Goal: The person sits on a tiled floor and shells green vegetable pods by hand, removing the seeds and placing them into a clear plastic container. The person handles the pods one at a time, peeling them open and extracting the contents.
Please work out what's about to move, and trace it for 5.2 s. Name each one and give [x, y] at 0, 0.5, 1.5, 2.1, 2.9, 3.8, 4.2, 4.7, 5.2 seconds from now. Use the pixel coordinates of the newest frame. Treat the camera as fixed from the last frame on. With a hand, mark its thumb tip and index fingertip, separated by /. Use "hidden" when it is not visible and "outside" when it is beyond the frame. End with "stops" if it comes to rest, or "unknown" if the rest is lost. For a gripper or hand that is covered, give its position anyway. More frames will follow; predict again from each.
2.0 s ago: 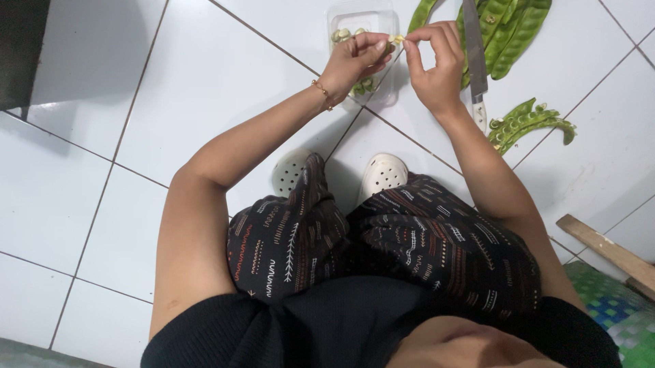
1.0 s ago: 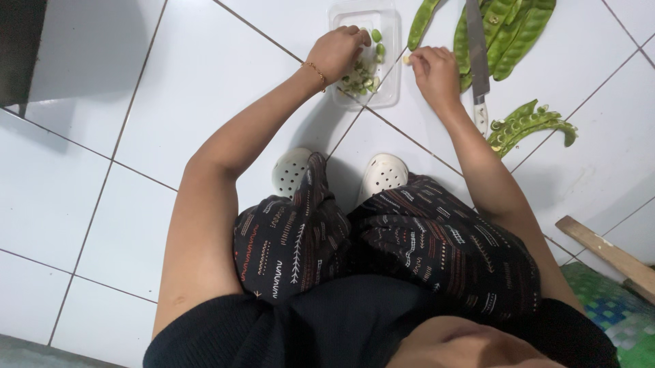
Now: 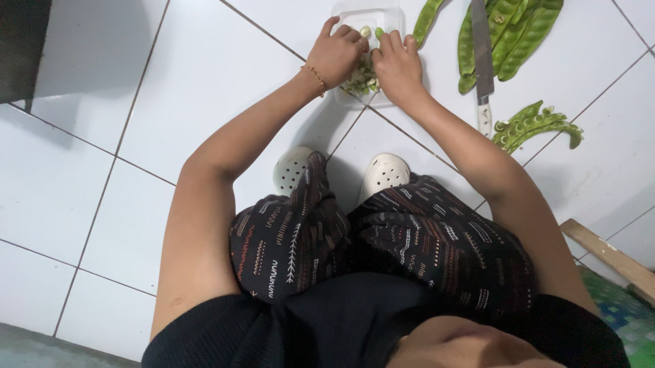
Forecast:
green petai bean: hidden [378, 40] [391, 41] [391, 45] [396, 42] [395, 38] [396, 38] [395, 40] [399, 43]
left hand: [354, 55]/[362, 50] [357, 59]/[366, 40] [385, 46]/[390, 38] [386, 49]/[392, 38] [388, 46]/[396, 36] [386, 40]/[396, 30] [385, 40]/[395, 33] [384, 41]/[394, 36] [389, 46]/[399, 38]
right hand: [381, 63]/[382, 58] [376, 49]/[383, 36] [396, 46]/[402, 35] [398, 48]/[400, 43] [407, 37]/[411, 36] [412, 33]/[414, 32] [400, 44]/[407, 38] [399, 42]/[406, 37] [409, 40]/[414, 42]

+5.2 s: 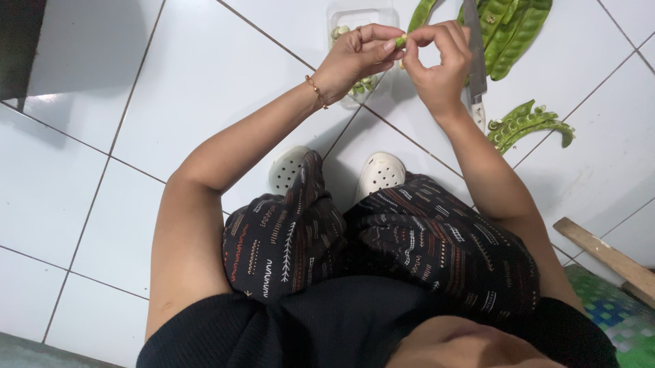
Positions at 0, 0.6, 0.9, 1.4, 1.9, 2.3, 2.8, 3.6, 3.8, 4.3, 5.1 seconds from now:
green petai bean: [400, 42] [396, 41] [397, 39] [398, 43] [396, 41] [394, 42] [392, 44] [376, 41] [377, 41] [378, 47] [380, 47]
pale bean skin: hidden hidden hidden hidden hidden hidden [410, 35] [415, 58] [417, 57] hidden hidden
left hand: [390, 45]/[399, 38] [389, 45]/[398, 31] [387, 40]/[399, 30] [391, 44]/[403, 36] [386, 36]/[399, 35] [386, 41]/[398, 30] [386, 45]/[397, 25] [369, 38]/[377, 29] [369, 40]/[378, 31] [372, 49]/[375, 36] [366, 48]/[366, 25]
right hand: [410, 40]/[415, 41] [413, 38]/[419, 39] [406, 42]/[411, 40] [403, 43]/[410, 41] [408, 40]/[416, 40] [402, 46]/[411, 47] [416, 34]/[426, 35] [422, 57]/[427, 59] [421, 59]/[430, 59] [403, 47]/[412, 41] [380, 55]/[381, 43]

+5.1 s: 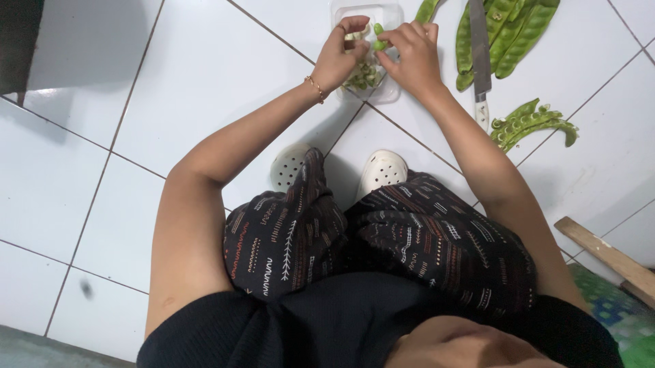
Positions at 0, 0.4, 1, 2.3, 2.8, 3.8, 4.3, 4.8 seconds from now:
green petai bean: hidden hidden hidden [365, 50] [375, 43] [387, 43] [385, 40] [383, 37]
left hand: [366, 46]/[366, 23] [361, 42]/[362, 19] [334, 33]/[337, 13] [341, 41]/[347, 23] [369, 45]/[372, 39] [377, 44]/[382, 40] [376, 39]/[383, 32] [376, 39]/[381, 29]
right hand: [380, 53]/[381, 41] [381, 56]/[379, 47] [378, 52]/[376, 42] [366, 55]/[369, 50] [380, 45]/[381, 40] [396, 42]/[394, 38] [391, 45]/[396, 37] [388, 47]/[393, 44]

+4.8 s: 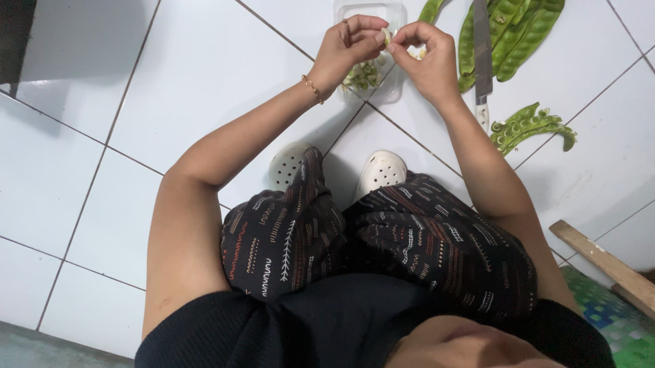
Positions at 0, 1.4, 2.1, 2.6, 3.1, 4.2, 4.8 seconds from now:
left hand: [379, 37]/[384, 27] [384, 42]/[387, 40] [379, 41]/[386, 31] [379, 41]/[384, 30] [379, 39]/[382, 31] [385, 41]/[390, 36] [374, 25]/[383, 27]

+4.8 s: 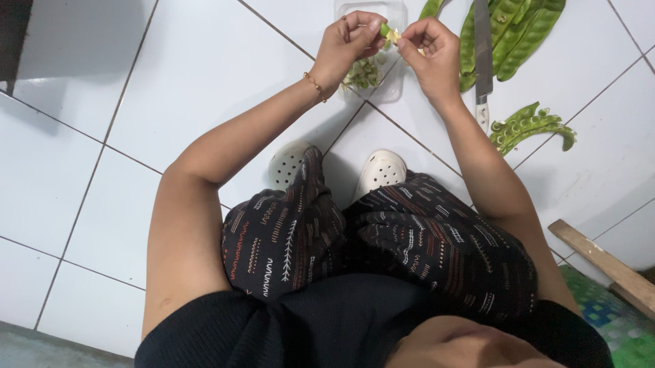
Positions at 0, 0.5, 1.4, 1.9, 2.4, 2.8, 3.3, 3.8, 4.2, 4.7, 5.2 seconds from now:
pale bean skin: [394, 37] [396, 40] [417, 53] stops
left hand: [375, 24]/[384, 26] [367, 16]/[373, 20] [369, 27]/[373, 29] [374, 37]/[378, 38] [367, 29]/[374, 32] [364, 26]/[372, 30] [363, 26]/[372, 30] [362, 26]/[371, 28] [362, 27]/[371, 28] [363, 30]/[370, 29] [370, 33]/[374, 42]
right hand: [399, 40]/[405, 38] [400, 44]/[406, 42] [427, 51]/[426, 49] [403, 46]/[408, 36] [389, 42]/[393, 35] [390, 46]/[392, 39] [390, 46]/[394, 38] [388, 57]/[390, 52] [392, 53]/[395, 45] [389, 44]/[391, 41] [383, 48]/[385, 41]

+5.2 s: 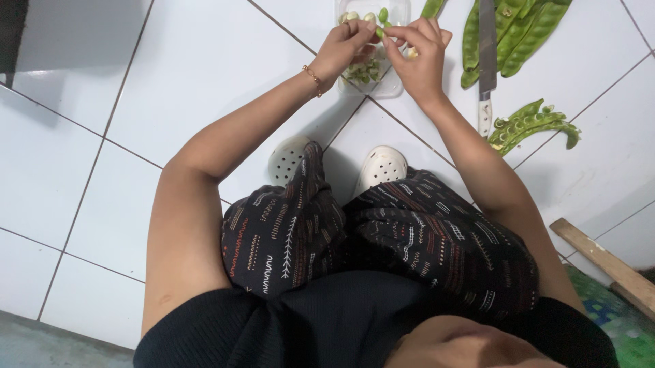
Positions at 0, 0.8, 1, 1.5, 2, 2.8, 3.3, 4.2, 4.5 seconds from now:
left hand: [371, 25]/[375, 35] [375, 33]/[379, 31] [374, 32]/[379, 30] [374, 29]/[380, 29] [372, 31]/[378, 28] [373, 33]/[378, 30] [371, 30]/[378, 29] [347, 10]/[358, 20] [347, 11]/[358, 23]
right hand: [384, 41]/[386, 34] [383, 47]/[393, 40] [386, 42]/[394, 40] [395, 38]/[401, 40] [425, 31]/[426, 29] [400, 39]/[401, 28] [385, 45]/[385, 34] [388, 45]/[388, 37] [386, 46]/[385, 32]

